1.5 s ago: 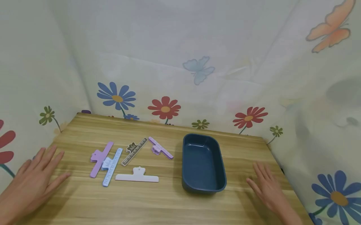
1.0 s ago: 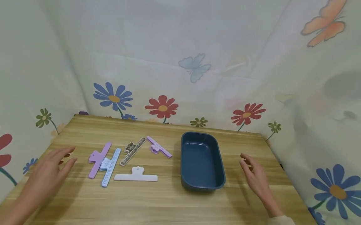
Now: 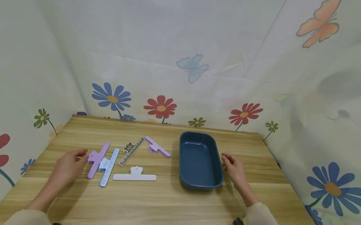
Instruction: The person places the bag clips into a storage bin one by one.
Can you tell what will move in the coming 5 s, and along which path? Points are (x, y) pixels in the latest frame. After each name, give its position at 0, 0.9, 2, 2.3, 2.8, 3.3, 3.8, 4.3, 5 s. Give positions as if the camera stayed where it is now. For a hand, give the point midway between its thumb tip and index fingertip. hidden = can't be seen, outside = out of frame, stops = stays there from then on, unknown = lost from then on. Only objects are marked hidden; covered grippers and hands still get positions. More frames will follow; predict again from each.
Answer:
large purple bag clip: (98, 160) (98, 159) (99, 160) (98, 160) (98, 160) (95, 160) (96, 155) (105, 152) (126, 149)
left hand: (86, 151) (91, 153) (91, 151) (91, 151) (93, 151) (92, 150) (94, 145) (104, 142) (125, 140)

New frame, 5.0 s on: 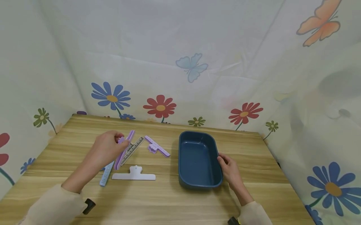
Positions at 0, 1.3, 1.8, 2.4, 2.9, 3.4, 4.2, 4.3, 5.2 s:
large purple bag clip: (125, 149) (165, 154) (176, 155) (191, 157) (200, 159) (208, 158) (210, 159) (210, 159) (205, 166)
left hand: (124, 139) (163, 143) (176, 145) (190, 146) (199, 152) (205, 149) (208, 154) (208, 155) (207, 150)

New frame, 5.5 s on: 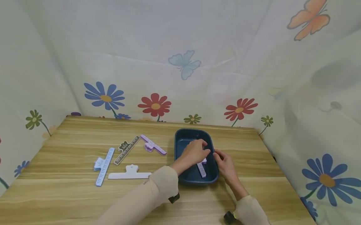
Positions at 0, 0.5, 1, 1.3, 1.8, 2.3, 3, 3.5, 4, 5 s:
left hand: (204, 146) (200, 143) (185, 138) (175, 137) (157, 135) (146, 134) (144, 139) (145, 143) (147, 148) (147, 144)

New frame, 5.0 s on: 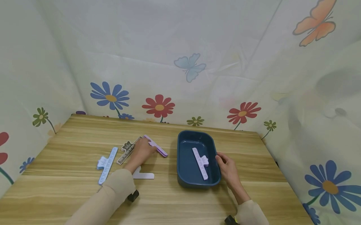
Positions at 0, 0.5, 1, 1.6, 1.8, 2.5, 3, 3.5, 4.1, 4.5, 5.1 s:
lilac bag clip: (156, 146) (155, 145) (155, 140) (163, 137) (166, 137) (178, 138) (188, 144) (194, 151) (199, 157) (200, 163) (197, 168)
left hand: (150, 145) (149, 141) (150, 136) (158, 131) (161, 131) (173, 132) (183, 137) (190, 144) (197, 150) (198, 153) (198, 153)

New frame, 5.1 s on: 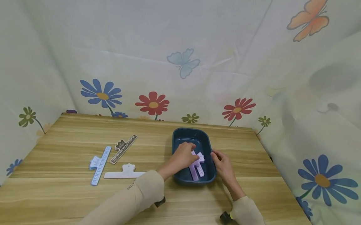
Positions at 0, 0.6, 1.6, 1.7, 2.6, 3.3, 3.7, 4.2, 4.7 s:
left hand: (194, 151) (194, 148) (187, 143) (184, 142) (158, 138) (138, 135) (129, 134) (118, 136) (121, 148)

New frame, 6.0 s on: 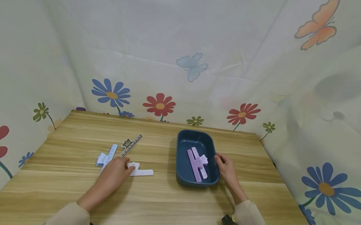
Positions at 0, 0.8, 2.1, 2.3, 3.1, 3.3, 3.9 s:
white bag clip: (135, 171) (137, 173) (136, 175) (138, 170) (130, 159) (127, 157) (125, 154)
left hand: (130, 164) (135, 168) (134, 163) (135, 157) (127, 148) (124, 145) (123, 142)

